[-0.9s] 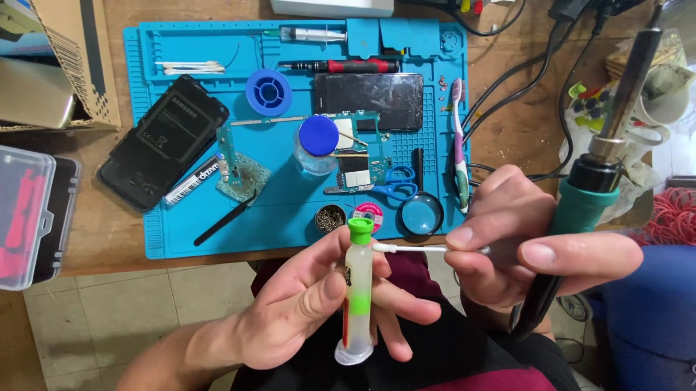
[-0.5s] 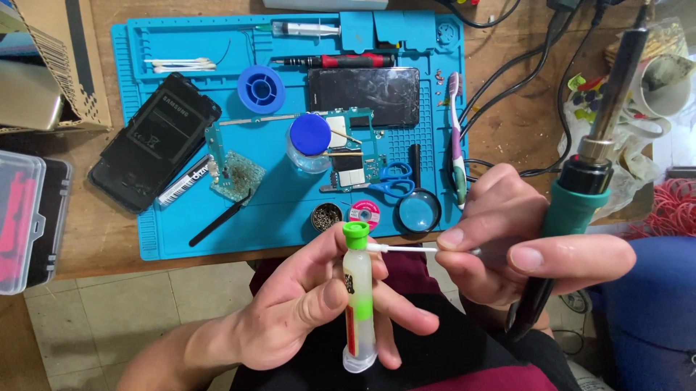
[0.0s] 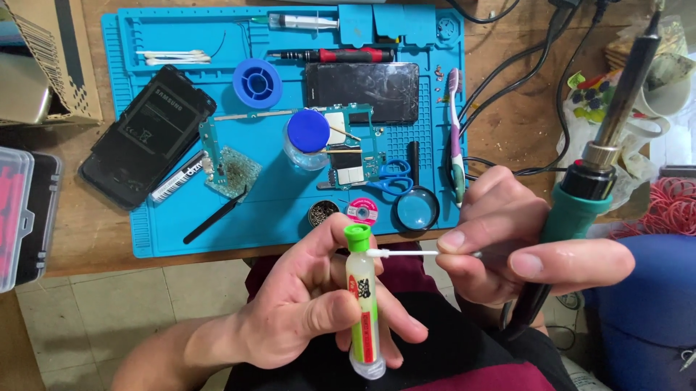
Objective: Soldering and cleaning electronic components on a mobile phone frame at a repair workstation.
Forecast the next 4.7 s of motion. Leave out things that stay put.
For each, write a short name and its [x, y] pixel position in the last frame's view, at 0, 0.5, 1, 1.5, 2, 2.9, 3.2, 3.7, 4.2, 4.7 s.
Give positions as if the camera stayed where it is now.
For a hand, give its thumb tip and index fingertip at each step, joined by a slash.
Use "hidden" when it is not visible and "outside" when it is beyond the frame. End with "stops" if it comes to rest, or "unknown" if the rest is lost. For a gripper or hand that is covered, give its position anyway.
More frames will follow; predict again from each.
flux syringe with green cap: [363, 300] [356, 289] [355, 278] [353, 278] [350, 275] [349, 257] [327, 243] [270, 223] [287, 203] [292, 205]
white cotton swab: [422, 253] [422, 252] [423, 247] [421, 244] [411, 244] [400, 248] [410, 242] [434, 201] [394, 195] [391, 197]
soldering iron with green grip: [582, 200] [580, 205] [570, 202] [565, 195] [550, 203] [542, 252] [550, 221] [577, 172] [520, 160] [507, 165]
left hand: [351, 304]/[364, 270] [361, 312]/[356, 254] [369, 312]/[342, 255] [364, 315]/[342, 254] [361, 319]/[332, 251] [379, 271]/[327, 248] [359, 257]/[306, 238] [306, 204]/[295, 197] [333, 193]/[320, 171] [340, 193]/[328, 175]
right hand: [450, 258]/[530, 263] [449, 261]/[528, 266] [453, 253]/[522, 263] [453, 253]/[517, 257] [438, 256]/[502, 261] [418, 260]/[483, 290] [437, 254]/[500, 269] [464, 207]/[529, 215] [411, 206]/[457, 200] [394, 204]/[436, 214]

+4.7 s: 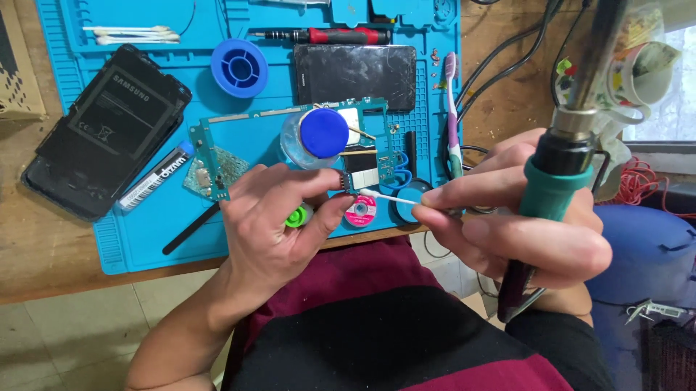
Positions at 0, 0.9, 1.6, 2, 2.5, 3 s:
flux syringe with green cap: [300, 215] [304, 214] [306, 215] [282, 228] [176, 206] [243, 157]
white cotton swab: [411, 202] [412, 204] [407, 203] [470, 189] [456, 151] [416, 141]
soldering iron with green grip: [558, 175] [556, 173] [542, 166] outside [581, 130] [510, 186]
left hand: [351, 198]/[336, 178] [354, 198]/[337, 176] [356, 198]/[339, 176] [336, 214]/[322, 186] [183, 194]/[206, 184] [331, 239]/[313, 209]
right hand: [421, 213]/[480, 229] [420, 214]/[463, 237] [417, 215]/[459, 239] [508, 195]/[598, 209] [473, 149]/[527, 156] [446, 194]/[460, 205]

